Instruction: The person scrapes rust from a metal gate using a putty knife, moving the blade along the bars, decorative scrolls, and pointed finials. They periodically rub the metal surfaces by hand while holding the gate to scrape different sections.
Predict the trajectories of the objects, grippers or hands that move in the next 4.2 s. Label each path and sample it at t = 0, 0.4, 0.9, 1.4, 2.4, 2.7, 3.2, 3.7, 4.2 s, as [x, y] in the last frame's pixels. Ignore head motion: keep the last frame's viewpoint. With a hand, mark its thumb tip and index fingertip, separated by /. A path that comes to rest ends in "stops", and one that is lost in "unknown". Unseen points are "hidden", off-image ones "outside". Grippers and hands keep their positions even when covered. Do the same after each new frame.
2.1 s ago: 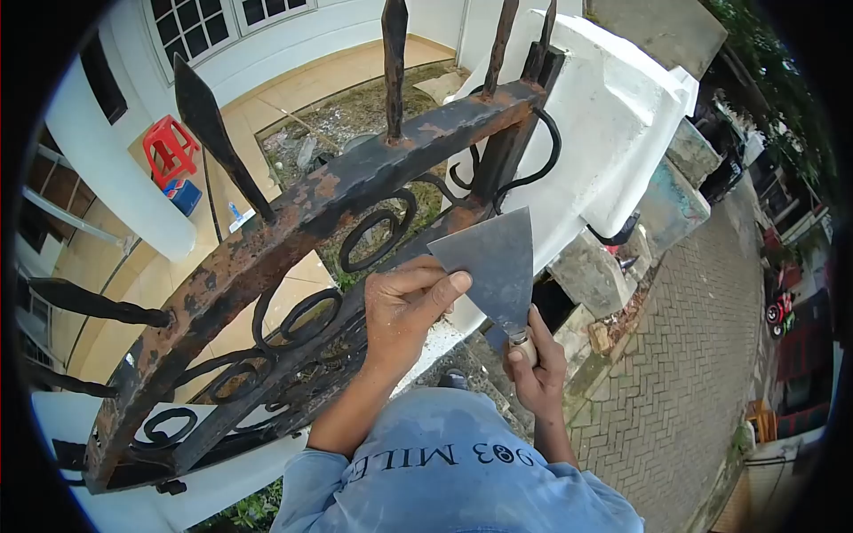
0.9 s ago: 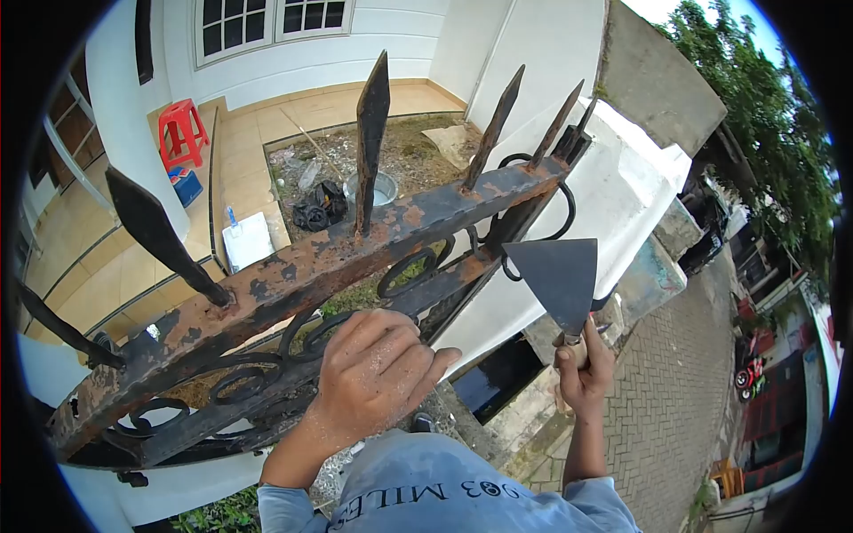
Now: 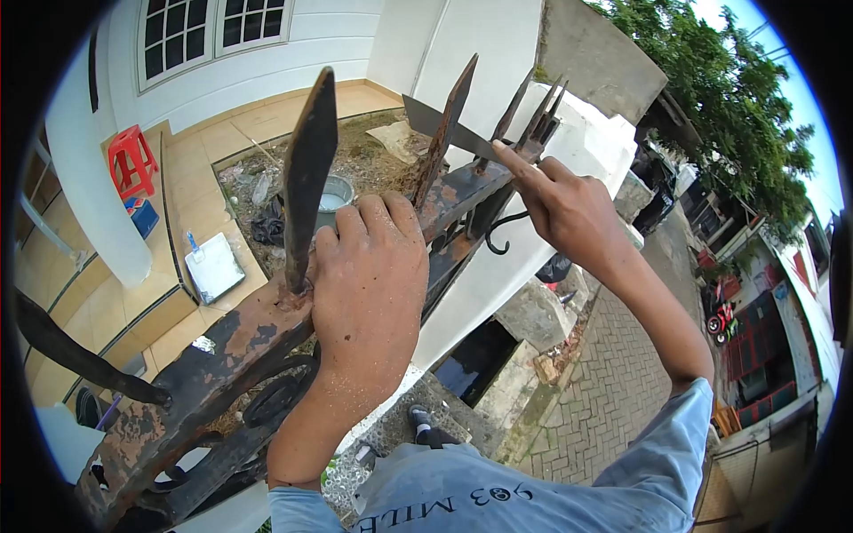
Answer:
metal putty knife: [467, 139] [459, 148] [494, 97] [467, 145] [467, 151] [495, 107] [465, 153] [492, 117] [470, 156]
left hand: [398, 259]/[373, 213] [396, 251]/[374, 209] [392, 246]/[375, 211] [397, 253]/[375, 210] [387, 242]/[375, 210] [394, 245]/[376, 213] [394, 247]/[375, 208] [385, 237]/[375, 211] [389, 244]/[377, 211]
right hand: [525, 185]/[498, 139] [516, 196]/[487, 150] [540, 170]/[524, 112] [535, 183]/[510, 130] [521, 201]/[489, 153] [537, 182]/[514, 131] [526, 206]/[495, 160] [538, 187]/[513, 139] [538, 198]/[505, 161]

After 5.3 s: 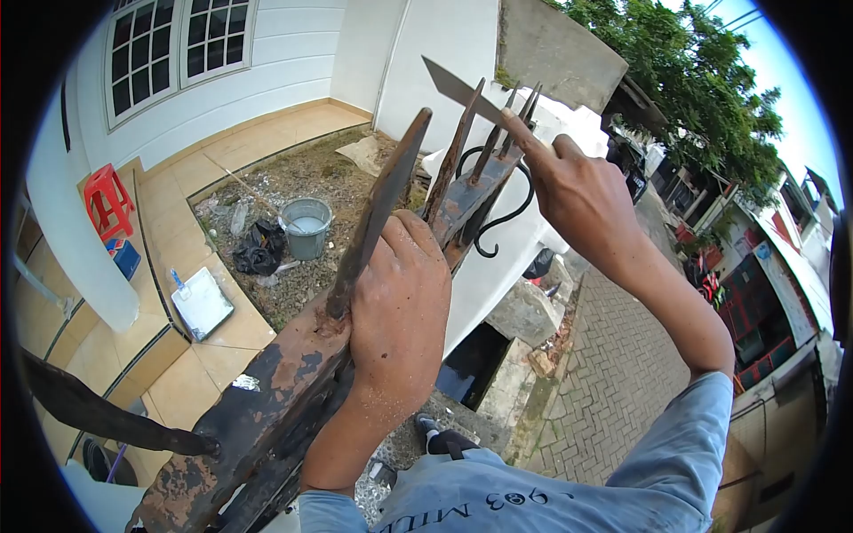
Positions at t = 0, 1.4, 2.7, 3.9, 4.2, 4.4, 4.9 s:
metal putty knife: [482, 107] [459, 130] [534, 15] [598, 103] [597, 109] [597, 109] [590, 106]
left hand: [408, 258]/[393, 224] [401, 261]/[391, 224] [431, 269]/[409, 225] [529, 123]/[502, 92] [518, 116]/[496, 92] [514, 118]/[492, 98] [549, 166]/[539, 160]
right hand: [548, 171]/[512, 110] [538, 178]/[498, 125] [590, 69]/[558, 18] [639, 167]/[628, 109] [644, 180]/[633, 122] [644, 181]/[634, 122] [635, 177]/[628, 118]

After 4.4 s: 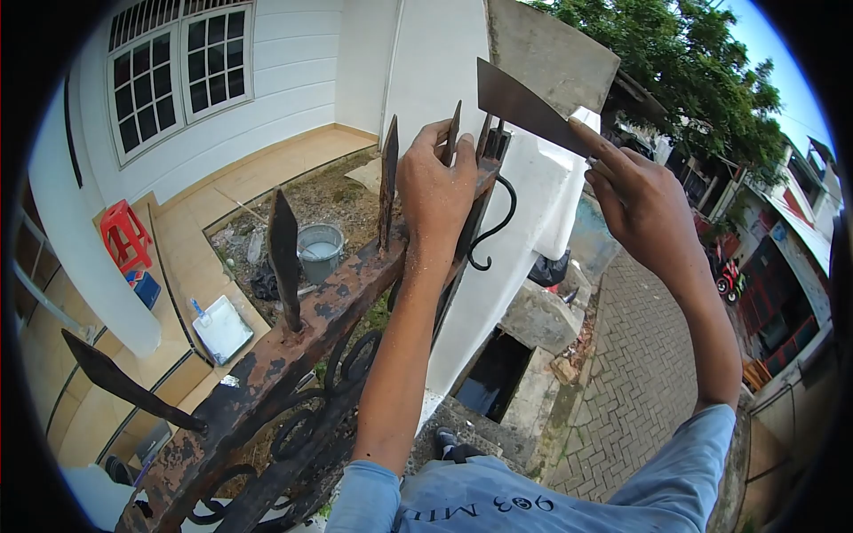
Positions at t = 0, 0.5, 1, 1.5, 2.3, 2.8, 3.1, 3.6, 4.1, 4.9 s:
metal putty knife: [537, 116] [525, 115] [484, 125] [424, 190] [418, 190] [429, 140] [426, 189] [438, 127] [418, 143] [493, 103]
left hand: [463, 140]/[444, 122] [490, 183]/[482, 178] [412, 266]/[358, 200] [398, 268]/[341, 244] [368, 287]/[337, 250] [368, 285]/[342, 254] [367, 290]/[343, 256] [366, 288]/[343, 254] [374, 284]/[342, 249] [375, 286]/[329, 257]
right hand: [600, 180]/[576, 120] [587, 177]/[563, 119] [551, 174]/[525, 118] [480, 202]/[454, 178] [461, 198]/[444, 180] [467, 179]/[457, 154] [466, 194]/[449, 178] [469, 153]/[463, 130] [463, 156]/[450, 135] [523, 144]/[516, 111]

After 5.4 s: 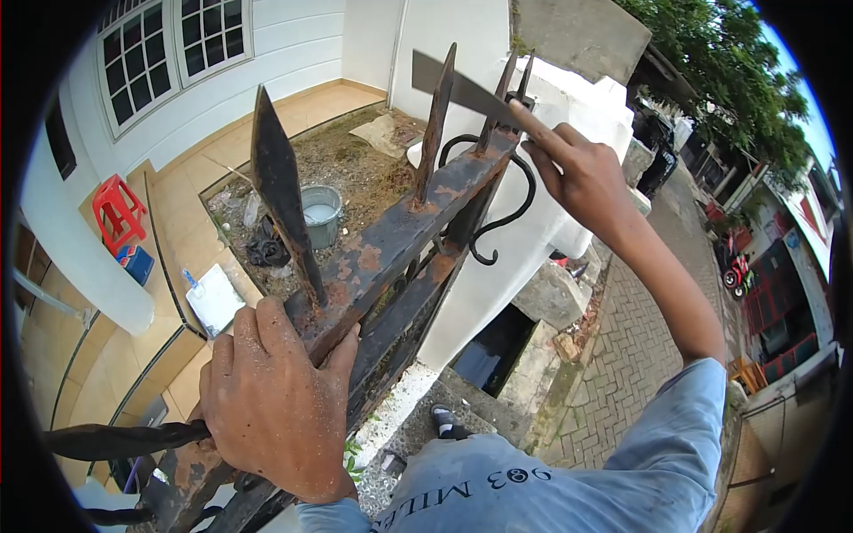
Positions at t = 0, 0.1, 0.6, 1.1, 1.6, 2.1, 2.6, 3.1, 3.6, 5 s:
metal putty knife: [477, 99] [495, 84] [463, 130] [476, 119] [473, 126] [465, 115] [473, 85] [446, 136] [471, 77] [450, 133]
right hand: [528, 158]/[504, 114] [539, 140]/[524, 88] [527, 169]/[498, 126] [533, 172]/[503, 126] [536, 171]/[507, 125] [527, 159]/[497, 111] [529, 140]/[503, 83] [519, 172]/[475, 129] [536, 132]/[497, 76] [525, 174]/[484, 121]

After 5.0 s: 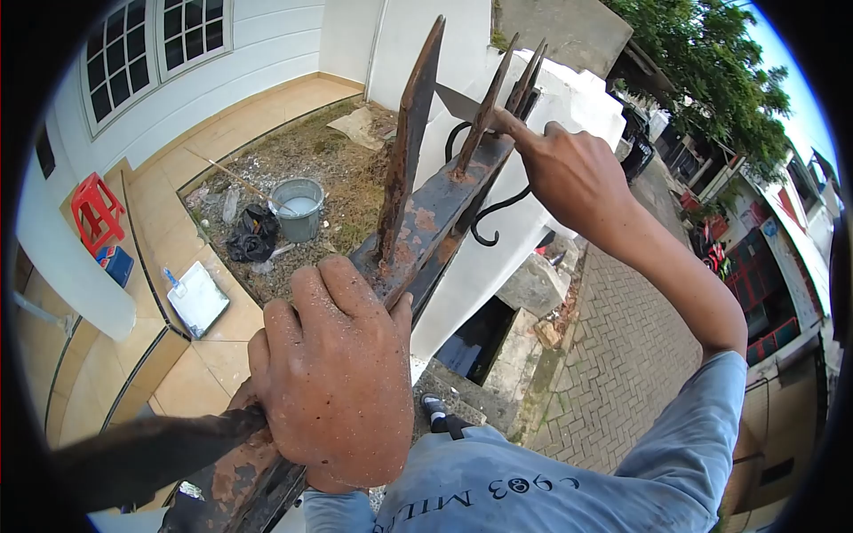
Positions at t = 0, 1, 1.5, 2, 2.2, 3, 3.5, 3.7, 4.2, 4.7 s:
metal putty knife: [477, 113] [487, 116] [503, 95] [491, 119] [499, 97] [494, 125] [503, 106] [511, 127] [594, 109] [529, 71]
left hand: [390, 323]/[323, 277] [373, 319]/[303, 271] [367, 313]/[310, 273] [523, 303]/[510, 284] [499, 211]/[474, 171] [461, 206]/[437, 190] [461, 201]/[435, 189] [463, 198]/[429, 179] [483, 192]/[417, 191] [478, 201]/[415, 192]
right hand: [546, 154]/[510, 104] [539, 154]/[520, 115] [545, 136]/[531, 99] [546, 127]/[527, 103] [542, 127]/[533, 102] [534, 144]/[529, 120] [535, 142]/[535, 109] [549, 156]/[538, 125] [618, 157]/[620, 125] [565, 108]/[557, 85]

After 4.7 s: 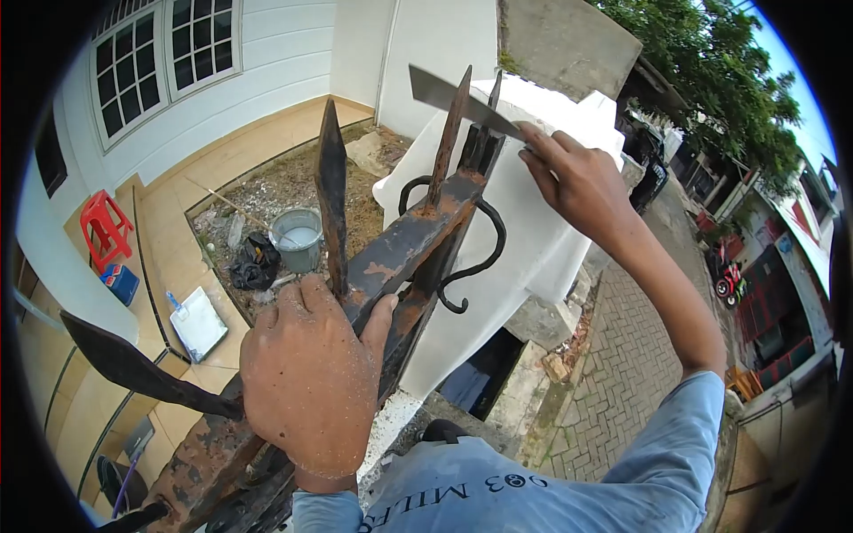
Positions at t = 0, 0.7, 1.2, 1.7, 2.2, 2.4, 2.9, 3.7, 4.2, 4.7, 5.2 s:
metal putty knife: [477, 111] [455, 113] [465, 117] [459, 127] [459, 129] [464, 130] [482, 115] [481, 119] [468, 164] [484, 117] [464, 160]
left hand: [383, 308]/[306, 302] [376, 313]/[316, 303] [377, 313]/[315, 300] [377, 317]/[314, 300] [375, 309]/[315, 302] [378, 307]/[317, 303] [418, 342]/[354, 309] [434, 273]/[438, 209] [432, 280]/[440, 212] stops
right hand: [528, 156]/[517, 125] [512, 150]/[506, 123] [517, 161]/[512, 131] [511, 170]/[504, 141] [515, 172]/[506, 142] [520, 172]/[510, 143] [527, 164]/[519, 132] [526, 177]/[520, 149] [519, 199]/[509, 169] [531, 168]/[525, 136] [514, 199]/[505, 172]

